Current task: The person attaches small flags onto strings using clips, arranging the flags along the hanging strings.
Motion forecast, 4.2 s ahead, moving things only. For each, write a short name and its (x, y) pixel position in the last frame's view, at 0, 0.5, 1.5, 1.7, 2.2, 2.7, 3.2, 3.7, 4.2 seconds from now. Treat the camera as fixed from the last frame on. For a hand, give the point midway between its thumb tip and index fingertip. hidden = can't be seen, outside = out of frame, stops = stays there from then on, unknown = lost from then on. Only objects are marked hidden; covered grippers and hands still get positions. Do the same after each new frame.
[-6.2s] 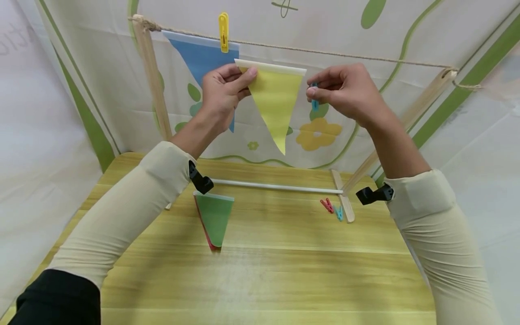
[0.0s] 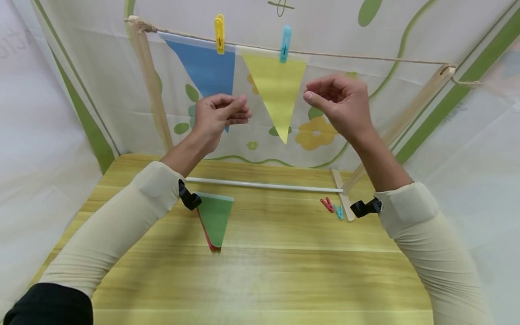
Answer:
left hand: (244, 97) (243, 108) (238, 130) (237, 134) (233, 141) (230, 148) (227, 155) (223, 163) (222, 171)
right hand: (307, 90) (310, 106) (312, 133) (313, 139) (311, 151) (311, 162) (314, 170) (316, 179) (319, 185)

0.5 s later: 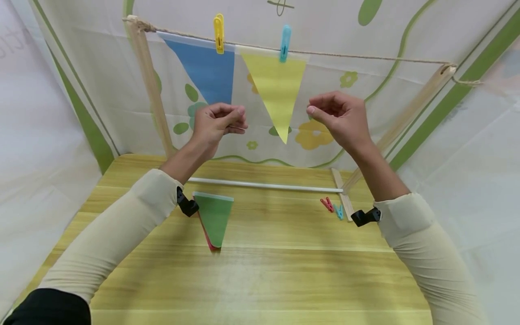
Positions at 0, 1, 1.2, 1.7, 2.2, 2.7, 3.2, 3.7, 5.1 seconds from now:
left hand: (242, 108) (238, 130) (236, 134) (233, 141) (230, 148) (226, 155) (223, 163) (222, 171) (213, 193)
right hand: (310, 105) (312, 133) (313, 139) (311, 151) (311, 161) (314, 170) (316, 179) (319, 185) (324, 197)

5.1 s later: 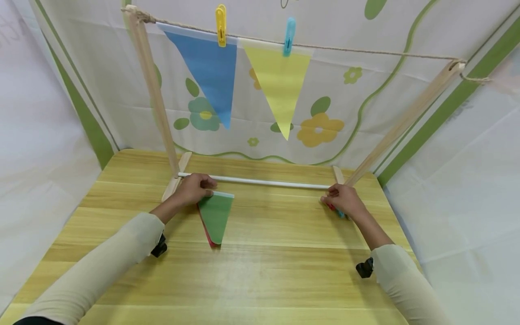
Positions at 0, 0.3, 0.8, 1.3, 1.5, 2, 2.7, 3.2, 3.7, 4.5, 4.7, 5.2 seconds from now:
green triangular flag: (216, 213) (217, 212) (219, 211) (221, 209) (223, 210) (226, 209) (231, 204) (234, 204) (238, 203) (248, 193) (250, 190) (256, 186)
red clothespin: (330, 205) (329, 205) (327, 201) (326, 198) (325, 196) (326, 193) (324, 191) (324, 191) (324, 188) (328, 180) (327, 178) (328, 172)
left hand: (213, 190) (212, 190) (212, 192) (211, 191) (211, 190) (214, 187) (217, 186) (220, 185) (224, 182) (233, 171) (235, 169) (241, 164)
right hand: (325, 195) (325, 197) (326, 198) (324, 197) (324, 196) (327, 186) (326, 184) (328, 181) (328, 180) (331, 171) (330, 170) (330, 164)

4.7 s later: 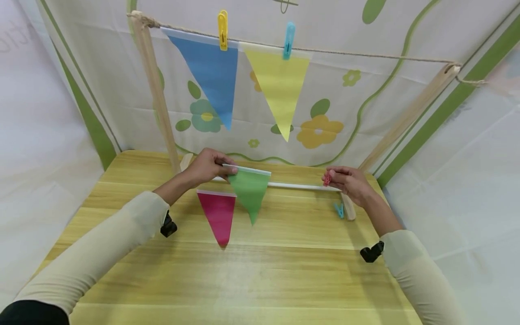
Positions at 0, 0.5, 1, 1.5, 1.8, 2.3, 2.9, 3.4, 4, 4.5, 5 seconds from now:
green triangular flag: (250, 190) (257, 185) (265, 179) (274, 170) (279, 169) (287, 160) (294, 152) (294, 147) (302, 137) (309, 134) (310, 130)
red clothespin: (327, 179) (327, 172) (326, 167) (327, 161) (327, 156) (330, 150) (336, 143) (337, 135) (338, 123) (343, 108) (348, 93)
left hand: (236, 169) (242, 165) (249, 157) (257, 149) (262, 144) (271, 135) (275, 127) (276, 120) (283, 109) (288, 103) (290, 100)
right hand: (330, 170) (330, 165) (328, 159) (329, 152) (330, 148) (332, 142) (337, 134) (341, 124) (340, 112) (347, 96) (353, 79)

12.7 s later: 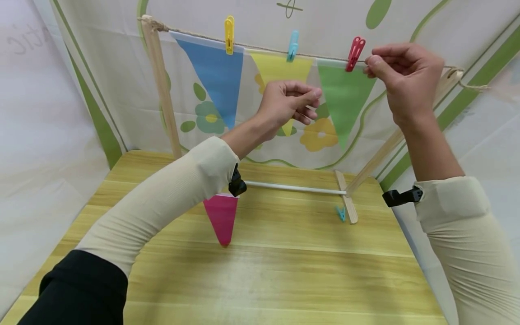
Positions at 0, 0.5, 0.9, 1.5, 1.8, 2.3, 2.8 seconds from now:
left hand: (323, 92) (320, 106) (312, 111) (301, 119) (296, 123) (285, 133) (276, 141)
right hand: (375, 53) (363, 71) (356, 83) (353, 93) (349, 100) (342, 114) (339, 126)

